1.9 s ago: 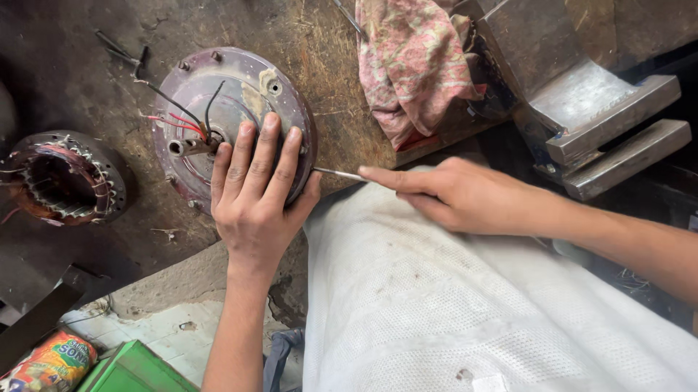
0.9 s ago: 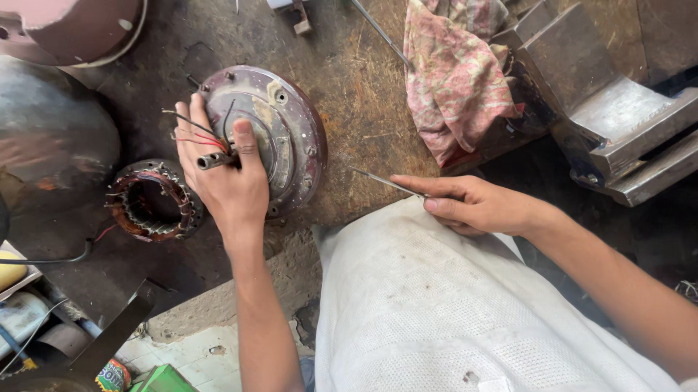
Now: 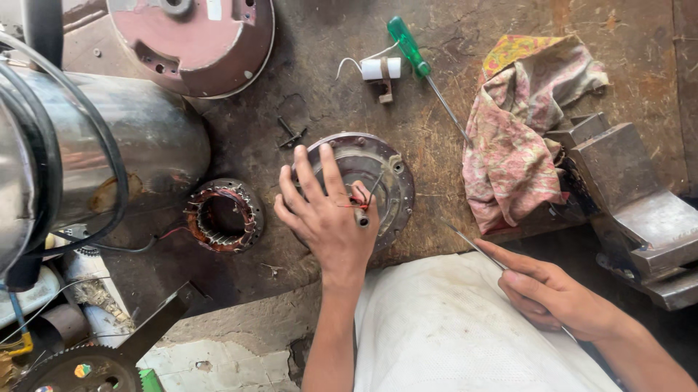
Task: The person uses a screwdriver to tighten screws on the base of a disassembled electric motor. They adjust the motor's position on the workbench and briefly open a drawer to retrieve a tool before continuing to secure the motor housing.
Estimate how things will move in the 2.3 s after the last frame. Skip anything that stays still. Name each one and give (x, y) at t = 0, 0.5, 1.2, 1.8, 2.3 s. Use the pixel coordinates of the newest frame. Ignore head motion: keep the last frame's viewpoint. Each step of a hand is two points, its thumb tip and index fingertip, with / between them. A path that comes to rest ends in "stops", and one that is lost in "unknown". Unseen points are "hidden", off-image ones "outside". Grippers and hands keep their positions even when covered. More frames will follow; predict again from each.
round maroon motor housing with shaft and wires: (351, 194) (379, 206) (371, 207) stops
thin screwdriver with green handle: (502, 268) (511, 267) (486, 285) (484, 284) (459, 266)
left hand: (360, 188)/(321, 148) (371, 197)/(343, 147) (346, 197)/(337, 155) stops
right hand: (506, 277)/(478, 241) (514, 280)/(486, 243) (496, 299)/(463, 267) (501, 302)/(468, 271) (504, 308)/(462, 261)

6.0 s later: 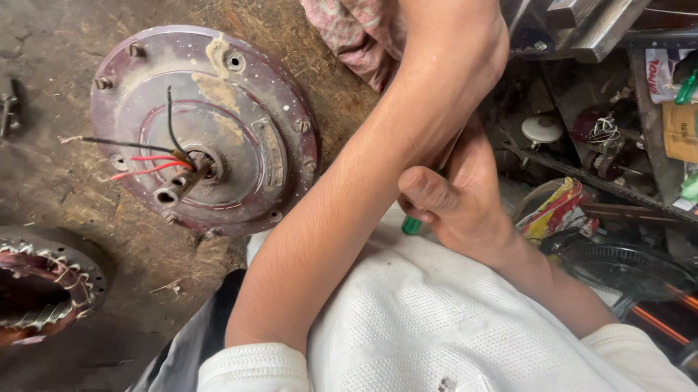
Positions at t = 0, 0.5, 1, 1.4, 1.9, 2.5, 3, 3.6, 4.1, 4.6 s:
thin screwdriver with green handle: (438, 174) (449, 157) (473, 113) (464, 107) outside hidden hidden outside outside outside
right hand: (419, 183)/(416, 104) (397, 179)/(406, 120) (522, 96)/(447, 101) (452, 149)/(436, 124) outside outside outside outside outside outside

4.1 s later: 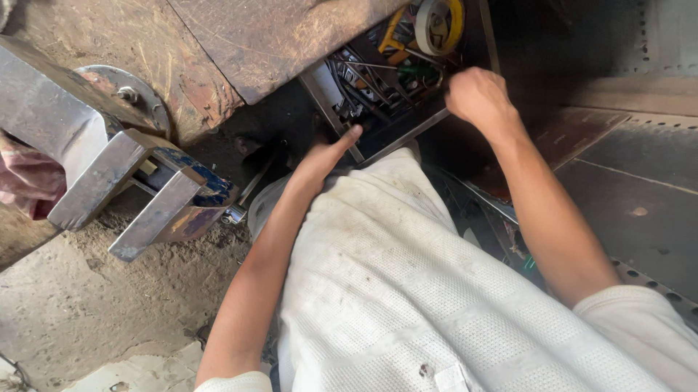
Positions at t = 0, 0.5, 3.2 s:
left hand: (386, 100)/(364, 104) (391, 96)/(355, 94) (404, 51)/(416, 92)
right hand: (440, 82)/(447, 84) (428, 80)/(436, 71) (462, 111)/(454, 117)

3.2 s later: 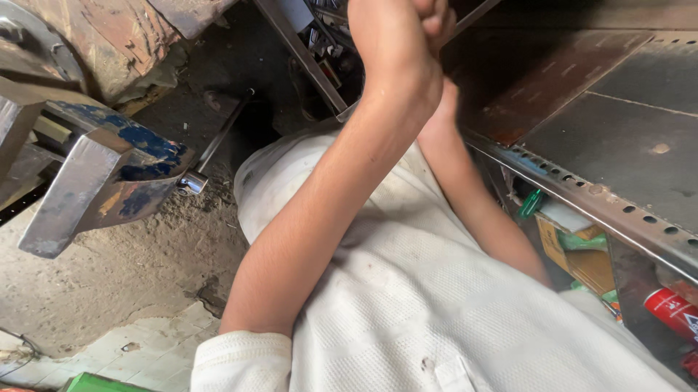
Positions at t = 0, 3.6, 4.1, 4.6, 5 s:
short screwdriver with dark green handle: hidden (507, 217) (461, 174) (457, 172) (452, 184)
left hand: outside/(399, 5) outside outside outside outside
right hand: (456, 35)/(447, 43) (482, 159)/(489, 130) (390, 170)/(435, 128) (382, 174)/(432, 130) (383, 170)/(427, 141)

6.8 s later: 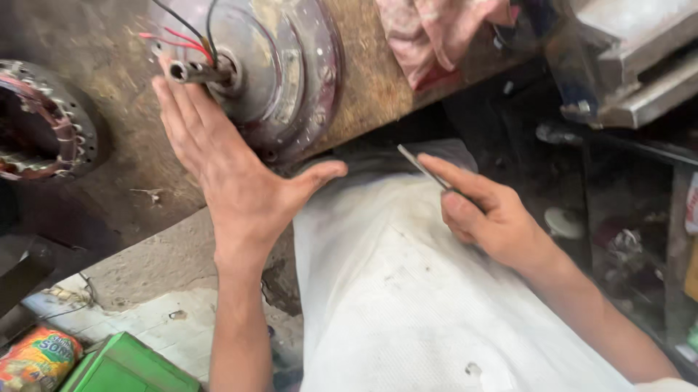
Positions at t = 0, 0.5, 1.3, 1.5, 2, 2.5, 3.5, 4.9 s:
round maroon motor housing with shaft and wires: (251, 65) (258, 34) (264, 35) (265, 33) (254, 44) (266, 22) (258, 37) (263, 74)
short screwdriver with dark green handle: (449, 188) (418, 167) (409, 163) (406, 159) (402, 160) (409, 142) (381, 115) (363, 98)
left hand: (337, 167)/(182, 88) (339, 145)/(216, 28) (333, 142)/(222, 41) (334, 147)/(224, 38) (334, 145)/(196, 52) (340, 140)/(228, 35) (344, 133)/(206, 38) (196, 37)/(203, 5)
right hand: (450, 205)/(427, 165) (410, 177)/(387, 142) (398, 170)/(374, 142) (398, 169)/(373, 142) (396, 181)/(361, 129) (397, 153)/(370, 113) (385, 123)/(391, 112) (369, 105)/(374, 101)

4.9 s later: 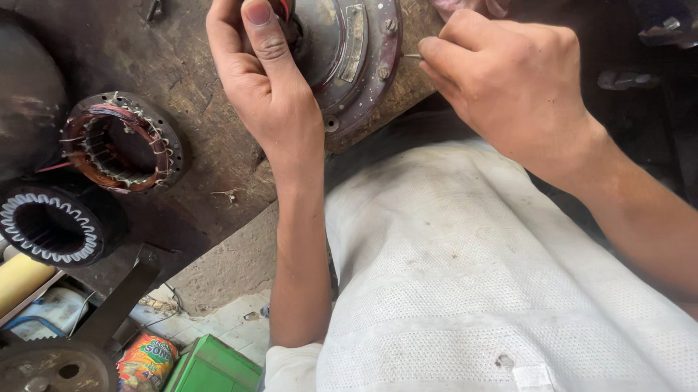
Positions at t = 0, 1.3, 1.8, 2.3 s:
short screwdriver with dark green handle: (421, 57) (424, 20) (457, 7) (445, 48)
left hand: (260, 22)/outside (245, 22)/outside (251, 26)/outside (260, 24)/(238, 2)
right hand: (428, 63)/(434, 57) (435, 27)/(437, 23) (409, 21)/(406, 20) (405, 21)/(413, 13)

